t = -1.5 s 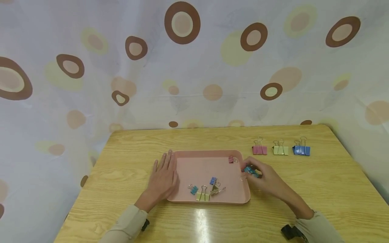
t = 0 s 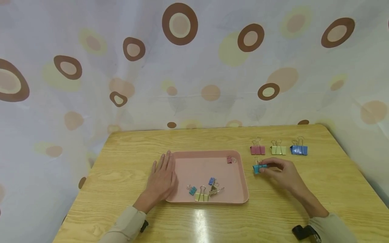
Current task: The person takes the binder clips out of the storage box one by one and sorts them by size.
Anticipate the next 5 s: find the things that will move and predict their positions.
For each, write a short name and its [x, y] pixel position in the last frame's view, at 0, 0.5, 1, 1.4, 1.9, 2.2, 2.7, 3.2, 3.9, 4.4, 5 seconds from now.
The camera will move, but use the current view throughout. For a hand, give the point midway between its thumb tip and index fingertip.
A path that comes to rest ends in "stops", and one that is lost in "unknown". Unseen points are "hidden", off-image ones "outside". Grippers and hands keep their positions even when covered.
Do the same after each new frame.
medium yellow binder clip: [213, 190] [213, 190] [213, 190] [213, 190] [213, 190] [213, 190] [213, 190] [213, 190] [213, 190] [215, 190] [223, 179]
right hand: [261, 165] [265, 165] [265, 167] [265, 167] [268, 161] [260, 164] [242, 171] [225, 182] [216, 188] [217, 187] [228, 176]

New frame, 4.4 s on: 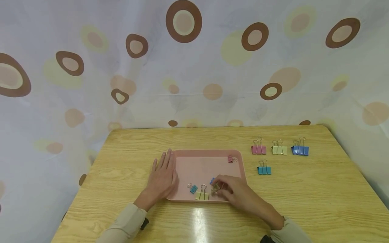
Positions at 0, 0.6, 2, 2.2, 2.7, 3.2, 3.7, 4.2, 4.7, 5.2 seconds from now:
medium yellow binder clip: [216, 189] [224, 178] [242, 174] [247, 175] [258, 172] [270, 168] [282, 166] [286, 167] [286, 170] [286, 171]
right hand: [218, 187] [229, 176] [249, 169] [251, 169] [263, 168] [274, 165] [285, 163] [290, 163] stops

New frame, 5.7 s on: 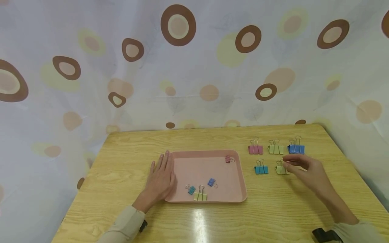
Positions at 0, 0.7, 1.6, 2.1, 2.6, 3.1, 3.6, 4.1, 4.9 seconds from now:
medium yellow binder clip: [200, 197] [200, 197] [200, 197] [200, 197] [200, 197] [200, 197] [202, 192] [211, 184] [233, 179]
right hand: [284, 160] [251, 169] [215, 185] [207, 188] [204, 191] [204, 193] [207, 187] [216, 180] [237, 175]

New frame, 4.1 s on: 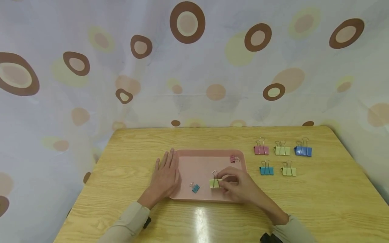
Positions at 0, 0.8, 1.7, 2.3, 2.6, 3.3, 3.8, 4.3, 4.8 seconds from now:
medium yellow binder clip: [215, 183] [238, 179] [268, 165] [290, 163] [301, 164] [308, 170] [309, 174] stops
right hand: [221, 179] [242, 175] [270, 162] [293, 159] [304, 162] [311, 165] [311, 168] [314, 167] [307, 162]

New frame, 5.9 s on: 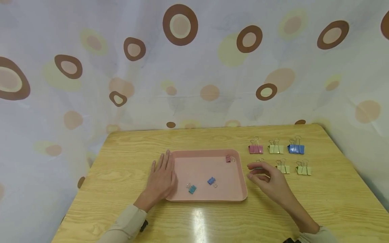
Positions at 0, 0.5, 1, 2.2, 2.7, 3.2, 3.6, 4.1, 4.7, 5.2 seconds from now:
small blue binder clip: [211, 181] [211, 181] [211, 181] [212, 182] [214, 180] [220, 178] [225, 179] [228, 180] [230, 180] [240, 180]
right hand: [250, 168] [227, 173] [218, 178] [214, 180] [217, 178] [223, 176] [228, 177] [232, 178] [233, 179] [243, 176]

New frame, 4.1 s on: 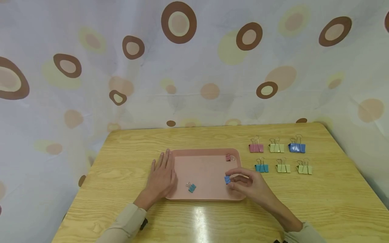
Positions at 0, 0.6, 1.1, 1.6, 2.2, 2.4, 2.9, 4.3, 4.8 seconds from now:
small blue binder clip: [227, 180] [230, 179] [240, 179] [250, 181] [261, 184] [264, 185] [268, 186] stops
right hand: [231, 177] [233, 178] [243, 176] [253, 178] [264, 181] [267, 182] [272, 181] [268, 175] [247, 172]

